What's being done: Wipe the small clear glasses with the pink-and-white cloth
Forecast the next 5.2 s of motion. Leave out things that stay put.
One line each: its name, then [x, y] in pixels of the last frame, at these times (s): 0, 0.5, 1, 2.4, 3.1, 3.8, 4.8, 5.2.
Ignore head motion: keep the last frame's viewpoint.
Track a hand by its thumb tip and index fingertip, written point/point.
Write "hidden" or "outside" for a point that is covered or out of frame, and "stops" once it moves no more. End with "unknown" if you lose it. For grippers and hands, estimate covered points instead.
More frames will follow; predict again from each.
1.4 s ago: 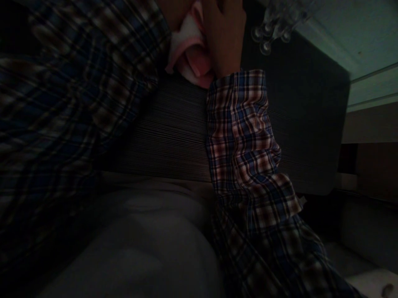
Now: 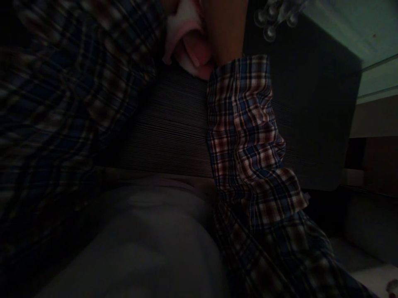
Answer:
pink-and-white cloth: hidden [191, 43] [192, 43] [198, 37] [201, 24] [197, 27] [196, 26] [194, 31]

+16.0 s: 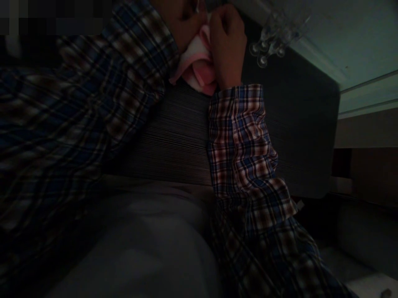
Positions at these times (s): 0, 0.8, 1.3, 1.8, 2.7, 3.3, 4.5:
small clear stemmed glass: [200, 4] outside [210, 4] [203, 3] [209, 5] [201, 0] [205, 5]
left hand: [203, 12]/[198, 8] [208, 14]/[208, 13] [207, 17]/[211, 17] [204, 17]/[204, 7] [204, 18]/[209, 14] [203, 14]/[205, 11] [203, 16]/[206, 15]

